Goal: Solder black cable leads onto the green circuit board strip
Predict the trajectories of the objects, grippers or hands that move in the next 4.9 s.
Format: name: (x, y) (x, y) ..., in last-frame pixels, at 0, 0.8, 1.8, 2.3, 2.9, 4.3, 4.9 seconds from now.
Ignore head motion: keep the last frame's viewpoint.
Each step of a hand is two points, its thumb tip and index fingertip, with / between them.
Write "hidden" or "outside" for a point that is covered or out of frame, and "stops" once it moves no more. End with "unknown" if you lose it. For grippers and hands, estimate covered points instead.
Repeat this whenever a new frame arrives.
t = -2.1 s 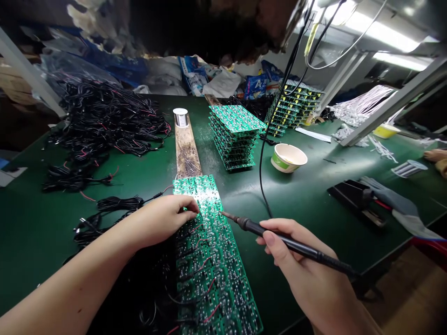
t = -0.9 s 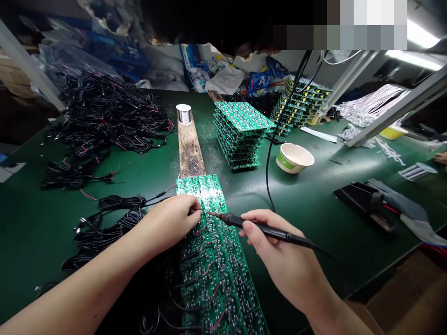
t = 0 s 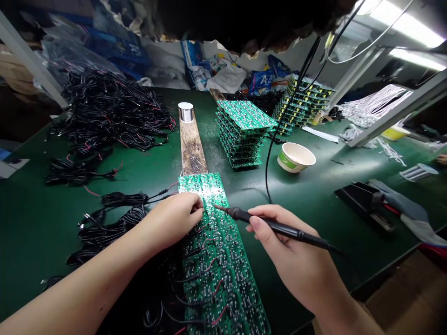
black soldering iron: (274, 226) (267, 232) (267, 235) (263, 238) (270, 243) (271, 242) (273, 240)
small bunch of black cables: (75, 171) (75, 171) (75, 171) (70, 154) (54, 153) hidden (116, 214)
left hand: (200, 210)/(198, 216) (203, 215)/(200, 220) (202, 214)/(201, 219) (99, 181)/(120, 167) (39, 118)/(60, 147) unknown
right hand: (253, 218)/(246, 220) (252, 226)/(244, 227) (257, 235)/(254, 224) (254, 234)/(250, 221) (257, 235)/(253, 223) (259, 232)/(254, 222) (264, 230)/(257, 222)

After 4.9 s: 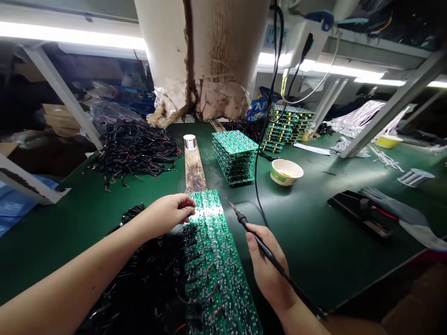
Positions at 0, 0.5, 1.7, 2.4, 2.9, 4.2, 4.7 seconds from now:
black soldering iron: (260, 243) (218, 206) (242, 211) (238, 212) (230, 189) (246, 211) (242, 215)
small bunch of black cables: (136, 223) (132, 218) (138, 216) stops
left hand: (197, 211)/(193, 214) (193, 218)/(193, 223) (198, 212)/(197, 216) (196, 214)/(195, 218) (196, 214)/(196, 218) (204, 217)/(201, 223) (202, 211)/(198, 218)
right hand: (252, 235)/(246, 228) (201, 215)/(204, 200) (234, 209)/(231, 210) (227, 210)/(224, 213) (223, 187)/(221, 186) (242, 208)/(238, 210) (237, 210)/(234, 213)

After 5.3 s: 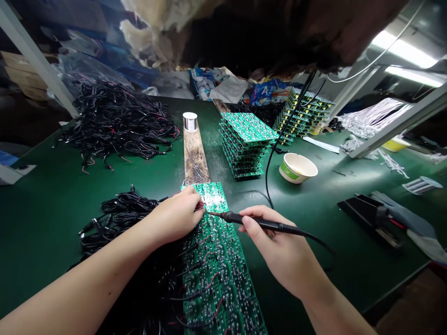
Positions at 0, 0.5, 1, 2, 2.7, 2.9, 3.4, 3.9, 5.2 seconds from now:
black soldering iron: (254, 221) (241, 180) (224, 165) (243, 188) (246, 200) (246, 201) (252, 196) (259, 202) (249, 205)
left hand: (202, 207)/(197, 214) (201, 207)/(197, 215) (194, 197)/(195, 204) (198, 196)/(196, 202) (200, 196)/(195, 203) (200, 196)/(194, 204) (200, 196)/(195, 204) (200, 197)/(195, 202) (201, 199)/(198, 204)
right hand: (246, 217)/(239, 219) (233, 177)/(230, 177) (216, 165)/(213, 166) (232, 186)/(227, 183) (240, 199)/(235, 200) (240, 197)/(235, 199) (243, 194)/(239, 195) (250, 199)/(245, 198) (240, 203)/(236, 204)

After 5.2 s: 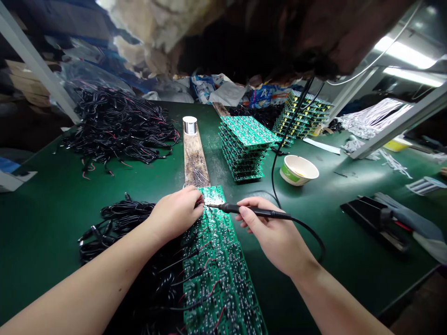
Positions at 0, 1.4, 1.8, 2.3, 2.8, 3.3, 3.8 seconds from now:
black soldering iron: (250, 210) (226, 169) (246, 185) (245, 194) (244, 196) (249, 192) (253, 193)
left hand: (201, 203)/(199, 208) (196, 188)/(193, 198) (200, 186)/(200, 191) (199, 192)/(197, 196) (198, 195)/(197, 198) (198, 195)/(197, 198) (200, 194)/(201, 197)
right hand: (241, 208)/(237, 209) (219, 170)/(217, 170) (239, 183)/(235, 182) (237, 193)/(232, 194) (236, 194)/(232, 195) (240, 191)/(236, 190) (244, 191)/(240, 191)

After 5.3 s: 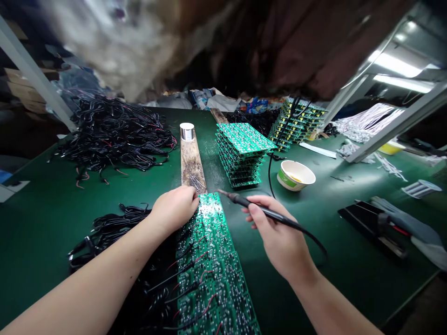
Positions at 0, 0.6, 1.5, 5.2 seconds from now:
black soldering iron: (260, 208) (285, 268) (285, 267) (323, 281)
small bunch of black cables: (114, 228) (116, 230) (120, 239) hidden
left hand: (196, 198)/(192, 205) (190, 208)/(182, 210) unknown
right hand: (251, 209)/(246, 205) (276, 264)/(271, 249) (278, 263)/(272, 249) (317, 298)/(309, 278)

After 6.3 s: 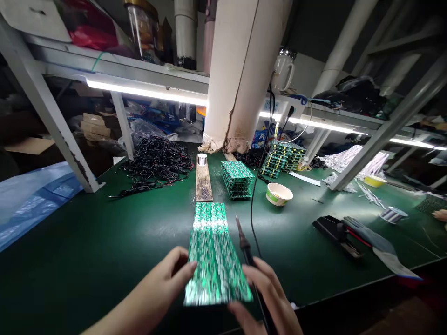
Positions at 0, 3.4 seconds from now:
black soldering iron: (251, 268) (262, 250)
left hand: (199, 256)/(195, 267) (126, 246)/(149, 230)
right hand: (237, 294)/(240, 266) (256, 252)/(252, 242)

